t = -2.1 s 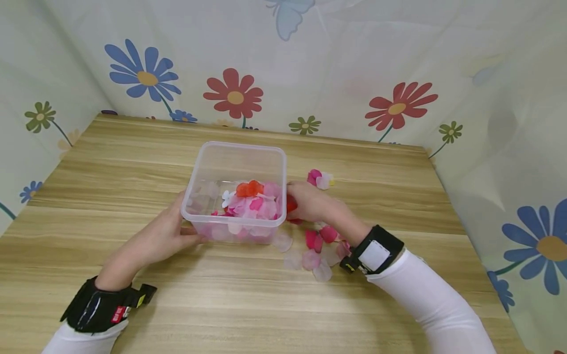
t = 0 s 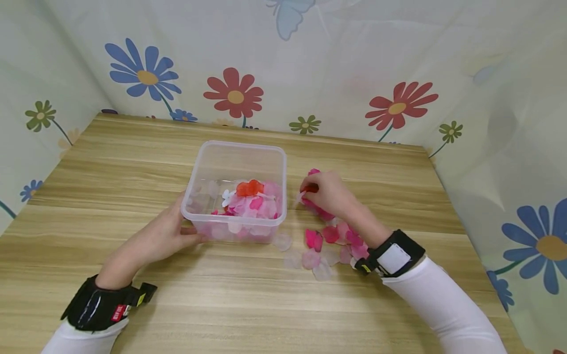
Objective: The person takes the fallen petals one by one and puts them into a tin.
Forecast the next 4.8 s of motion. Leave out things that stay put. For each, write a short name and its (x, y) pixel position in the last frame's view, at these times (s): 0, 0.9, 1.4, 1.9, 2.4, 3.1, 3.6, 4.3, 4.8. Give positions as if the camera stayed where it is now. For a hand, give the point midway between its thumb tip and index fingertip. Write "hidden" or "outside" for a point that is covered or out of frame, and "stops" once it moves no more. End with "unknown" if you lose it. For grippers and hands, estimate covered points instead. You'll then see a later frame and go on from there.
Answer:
bunch of red and pale pink petals: (307, 192) (308, 181) (306, 174) (302, 172) (285, 175) (263, 185) (260, 187) (260, 213) (260, 213)
right hand: (305, 194) (308, 183) (305, 175) (299, 171) (283, 174) (263, 189) (260, 189) (267, 177) (298, 161)

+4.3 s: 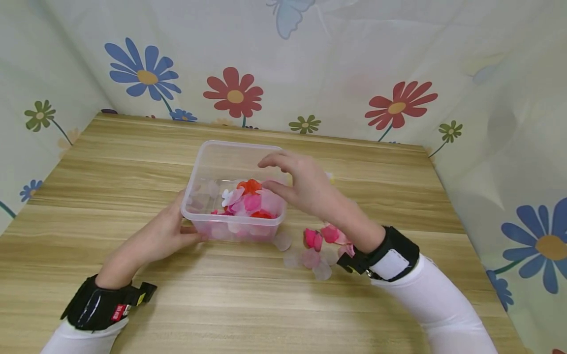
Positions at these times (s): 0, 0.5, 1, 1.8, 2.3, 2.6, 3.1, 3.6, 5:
bunch of magenta and pink petals: (318, 175) (318, 175) (318, 175) (313, 182) (312, 187) (312, 190) (314, 192) (316, 196) (316, 185)
right hand: (266, 177) (298, 160) (311, 176) (313, 185) (314, 188) (315, 189) (317, 192) (318, 195) (319, 182)

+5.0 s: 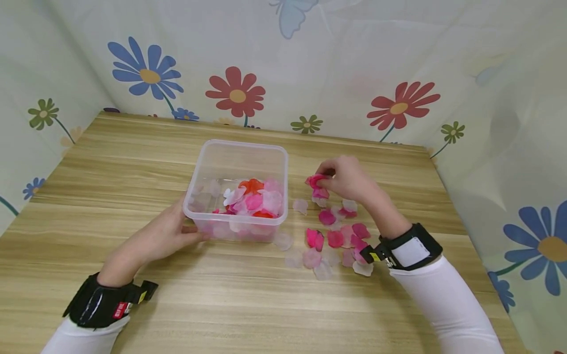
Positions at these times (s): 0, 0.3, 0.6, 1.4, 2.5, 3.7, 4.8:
bunch of magenta and pink petals: (317, 185) (316, 179) (311, 172) (287, 166) (252, 196) (246, 202) (246, 202)
right hand: (321, 182) (318, 177) (314, 169) (290, 165) (257, 188) (323, 199) (326, 217)

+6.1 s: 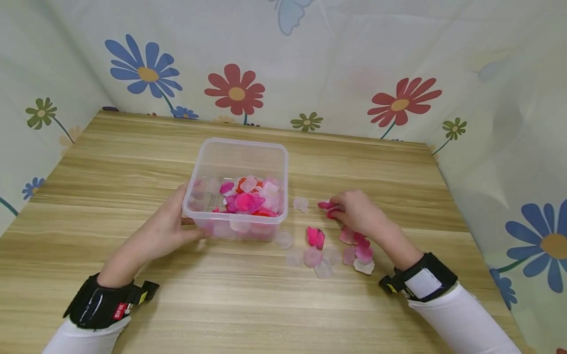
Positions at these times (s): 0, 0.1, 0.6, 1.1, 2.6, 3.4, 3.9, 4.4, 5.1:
bunch of magenta, red and white petals: (330, 208) (330, 209) (332, 205) (336, 196) (312, 172) (261, 174) (252, 186) (250, 189) (255, 189)
right hand: (333, 214) (333, 214) (334, 210) (337, 202) (314, 180) (267, 180) (258, 190) (254, 191) (277, 169)

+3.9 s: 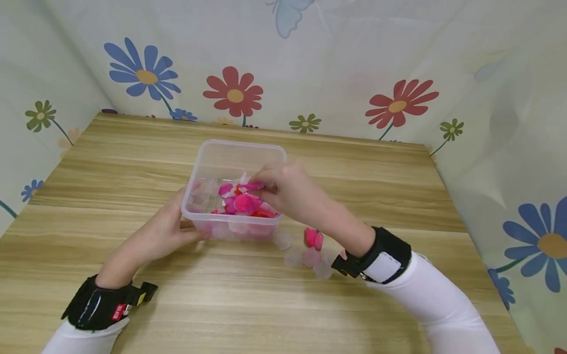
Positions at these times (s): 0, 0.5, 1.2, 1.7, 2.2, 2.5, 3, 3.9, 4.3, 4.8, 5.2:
bunch of hot pink and pale petals: (313, 239) (313, 239) (313, 239) (313, 239) (313, 239) (313, 239) (312, 236) (311, 226) stops
right hand: (256, 191) (253, 192) (275, 170) (300, 183) (307, 216) (301, 228) (301, 230) (306, 224) (312, 228) (314, 224) (315, 219)

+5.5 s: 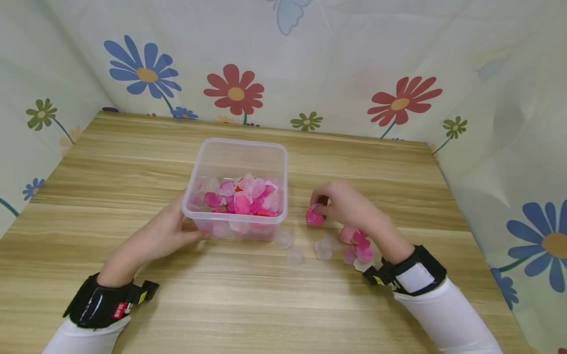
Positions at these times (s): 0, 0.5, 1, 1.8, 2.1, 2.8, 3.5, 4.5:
bunch of hot pink and pale petals: (315, 215) (314, 190) (303, 178) (265, 188) (260, 193) (267, 202) stops
right hand: (318, 210) (319, 186) (313, 175) (276, 185) (268, 191) (279, 178) (328, 205) (353, 240)

